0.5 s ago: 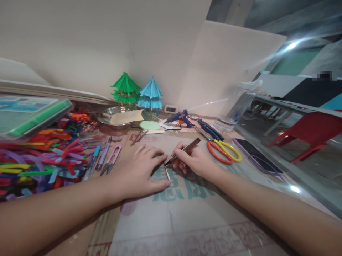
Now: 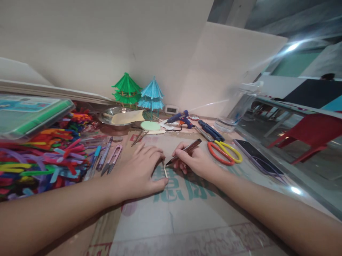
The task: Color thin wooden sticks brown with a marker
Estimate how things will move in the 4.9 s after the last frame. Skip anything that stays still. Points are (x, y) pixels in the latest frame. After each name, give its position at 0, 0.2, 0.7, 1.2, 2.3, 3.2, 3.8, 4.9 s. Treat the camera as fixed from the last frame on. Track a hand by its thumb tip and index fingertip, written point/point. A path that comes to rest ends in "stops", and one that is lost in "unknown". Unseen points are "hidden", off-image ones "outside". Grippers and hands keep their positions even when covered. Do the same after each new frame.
left hand: (166, 180)/(165, 162) (167, 180)/(165, 163) (165, 180)/(164, 165) (166, 191)/(161, 165) (167, 180)/(164, 163) stops
right hand: (171, 152)/(176, 157) (170, 152)/(175, 156) (169, 155)/(174, 159) (165, 157)/(171, 164) (169, 155)/(173, 159) (169, 157)/(173, 162) (171, 156)/(174, 160) (172, 155)/(175, 158)

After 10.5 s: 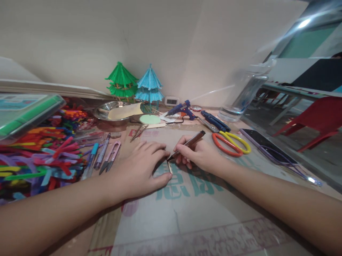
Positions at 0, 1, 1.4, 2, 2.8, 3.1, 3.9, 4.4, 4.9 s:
left hand: (171, 175)/(170, 157) (170, 175)/(169, 157) (170, 176)/(168, 157) (170, 175)/(168, 157) (170, 175)/(169, 157) (170, 175)/(172, 155) (166, 171)/(172, 154) stops
right hand: (173, 147)/(177, 152) (174, 151)/(177, 154) (173, 145)/(177, 150) (173, 151)/(177, 154) (174, 151)/(178, 154) (174, 149)/(178, 152) (174, 152)/(178, 155) (174, 150)/(179, 153) (173, 155)/(178, 157)

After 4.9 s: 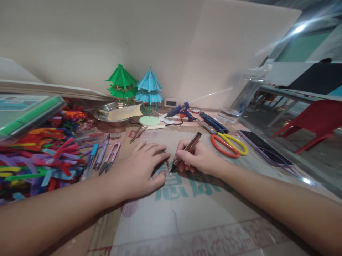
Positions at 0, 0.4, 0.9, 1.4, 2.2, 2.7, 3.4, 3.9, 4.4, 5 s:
left hand: (164, 172)/(171, 156) (165, 171)/(171, 156) (164, 171)/(170, 156) (164, 170)/(170, 156) (162, 168)/(170, 157) (162, 168)/(169, 158) (162, 167)/(169, 157) (161, 165)/(169, 157) stops

